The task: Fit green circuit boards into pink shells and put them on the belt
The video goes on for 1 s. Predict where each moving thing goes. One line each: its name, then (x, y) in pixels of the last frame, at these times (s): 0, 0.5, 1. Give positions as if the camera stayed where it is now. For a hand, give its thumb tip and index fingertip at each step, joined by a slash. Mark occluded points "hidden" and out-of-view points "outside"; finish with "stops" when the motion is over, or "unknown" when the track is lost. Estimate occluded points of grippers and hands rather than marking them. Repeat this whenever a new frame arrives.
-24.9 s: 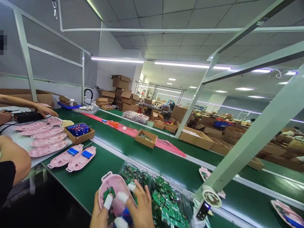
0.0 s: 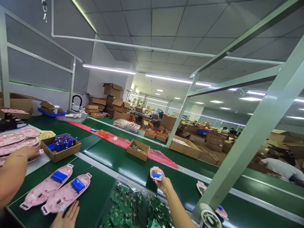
right hand: (159, 169)/(155, 170) (139, 192)/(141, 190) (133, 206)/(135, 202)

